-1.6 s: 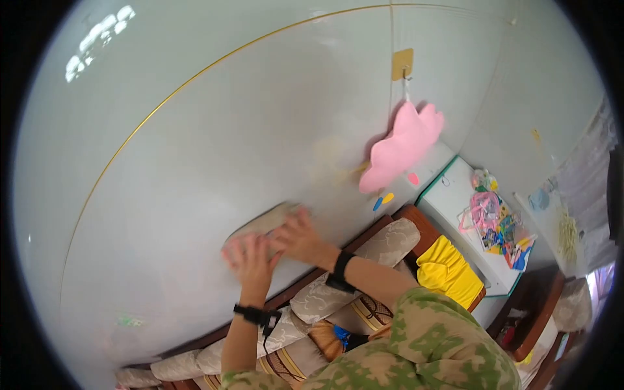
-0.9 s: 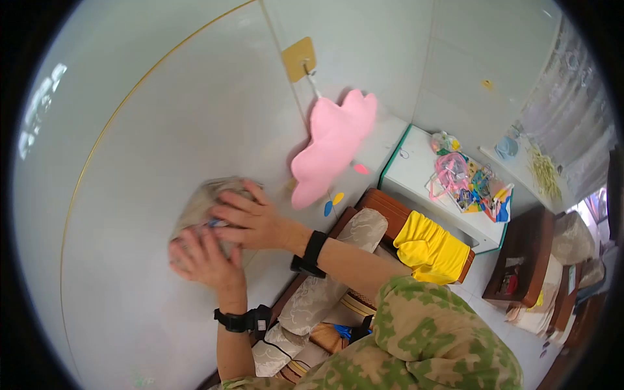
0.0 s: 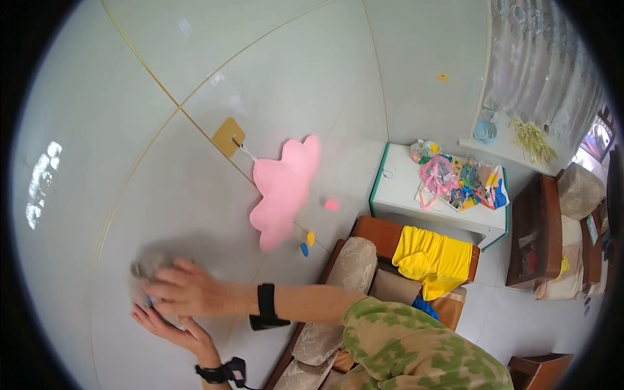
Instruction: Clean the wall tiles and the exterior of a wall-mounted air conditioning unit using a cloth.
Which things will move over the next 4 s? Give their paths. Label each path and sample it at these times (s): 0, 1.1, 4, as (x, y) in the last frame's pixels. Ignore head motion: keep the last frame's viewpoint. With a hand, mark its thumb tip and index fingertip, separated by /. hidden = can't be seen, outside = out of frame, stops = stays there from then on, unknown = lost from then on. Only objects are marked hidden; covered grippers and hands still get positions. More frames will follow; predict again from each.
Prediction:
gray-beige cleaning cloth: (154, 281) (294, 80) (210, 60)
left hand: (181, 314)/(144, 305) (178, 90)/(172, 60) (207, 23)/(188, 15)
right hand: (170, 304)/(165, 302) (281, 94)/(287, 73) (197, 42)/(188, 18)

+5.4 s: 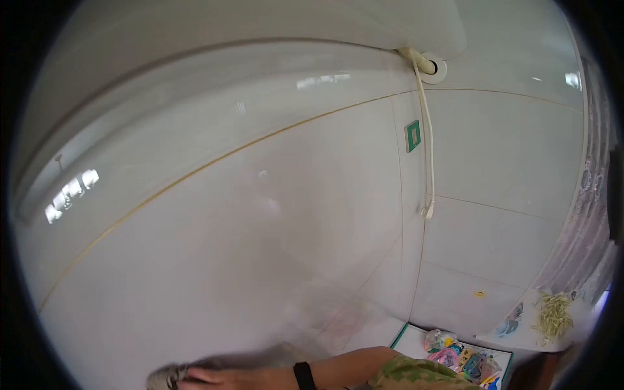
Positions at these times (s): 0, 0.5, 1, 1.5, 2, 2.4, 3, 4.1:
gray-beige cleaning cloth: (172, 377) (146, 296) (67, 306) (286, 132) (136, 203) (55, 292) (235, 153) (550, 64)
left hand: (181, 386)/(164, 382) (177, 340)/(149, 318) (80, 330)/(59, 310) (274, 143)/(282, 110) (113, 218)/(113, 178) (72, 336)/(56, 317) (223, 200)/(223, 153) unknown
right hand: outside (163, 340)/(146, 326) (108, 356)/(95, 352) (297, 157)/(292, 128) (152, 236)/(138, 170) (80, 340)/(53, 309) (256, 214)/(255, 165) (462, 128)/(502, 36)

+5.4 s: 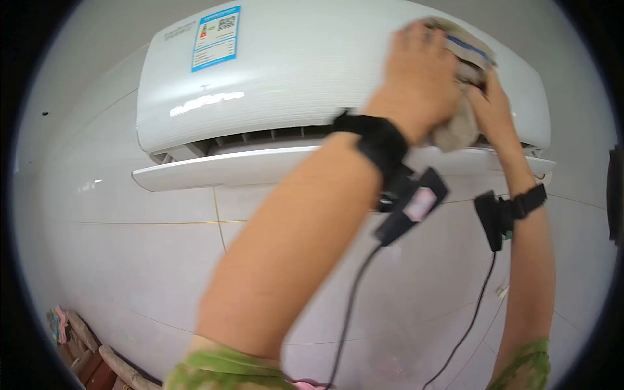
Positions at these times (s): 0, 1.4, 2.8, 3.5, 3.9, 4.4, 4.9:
gray-beige cleaning cloth: (460, 78) (488, 87) (475, 107) (410, 60) (444, 150) (539, 167) (577, 154)
left hand: (445, 75)/(446, 51) (468, 68)/(475, 55) (469, 80)/(482, 52) (359, 46)/(384, 14) (382, 168)/(435, 147) (504, 175)/(515, 157) (553, 159)/(556, 147)
right hand: (469, 83)/(470, 59) (495, 92)/(498, 81) (495, 88)/(495, 68) (439, 74)/(476, 44) (424, 190)/(448, 159) (510, 168)/(526, 134) (553, 154)/(559, 131)

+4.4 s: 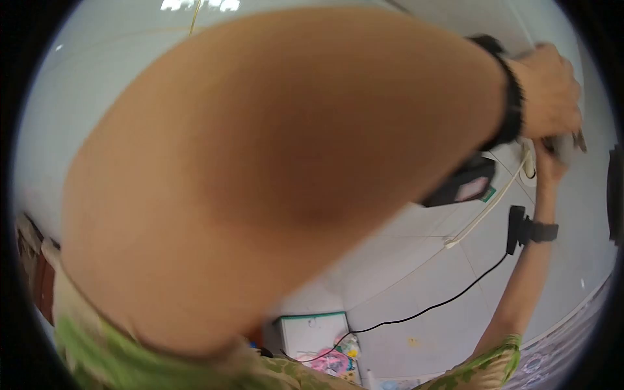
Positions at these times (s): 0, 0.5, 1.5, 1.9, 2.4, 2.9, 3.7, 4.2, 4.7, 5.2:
gray-beige cleaning cloth: (564, 144) (587, 173) outside (559, 169) (568, 185) (508, 134) (476, 232) (354, 236) (484, 168) (370, 290)
left hand: (547, 116)/(561, 112) (576, 151)/(583, 147) unknown
right hand: (530, 125)/(557, 115) (563, 155)/(578, 145) unknown

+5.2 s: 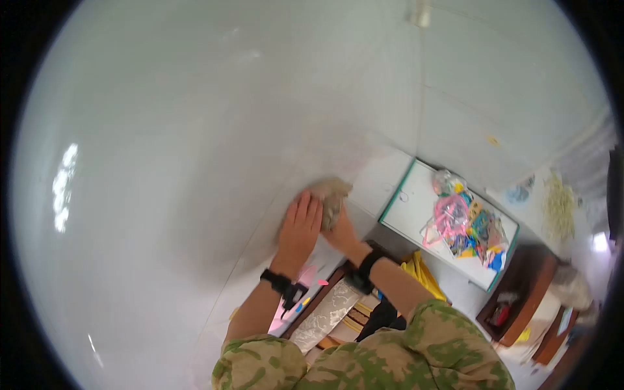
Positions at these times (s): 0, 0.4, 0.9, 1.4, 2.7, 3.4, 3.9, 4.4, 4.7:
gray-beige cleaning cloth: (328, 198) (217, 276) (50, 301) (193, 310) (108, 364) (105, 356) (111, 349) hidden hidden
left hand: (314, 223)/(317, 205) (217, 307)/(205, 293) unknown
right hand: (314, 226)/(328, 197) (236, 284)/(221, 270) unknown

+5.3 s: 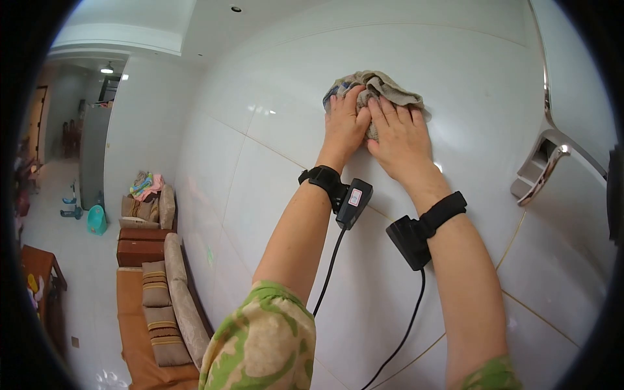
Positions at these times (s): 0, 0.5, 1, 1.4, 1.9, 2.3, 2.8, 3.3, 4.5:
gray-beige cleaning cloth: (371, 96) (341, 120) (324, 233) (452, 281) (395, 144) (356, 336) (496, 371) (407, 369) (403, 341)
left hand: (368, 106)/(362, 86) (335, 131)/(326, 113) (322, 252)/(310, 233) (441, 311)/(453, 282) (386, 167)/(372, 138) (360, 353)/(352, 333) outside/(492, 389) (397, 388)/(397, 373) (395, 354)/(379, 333)
right hand: (372, 138)/(374, 99) (350, 147)/(343, 123) (340, 260)/(332, 245) (447, 336)/(459, 309) (390, 198)/(397, 166) (368, 369)/(366, 358) outside/(498, 387) (395, 389)/(405, 373) (395, 375)/(402, 358)

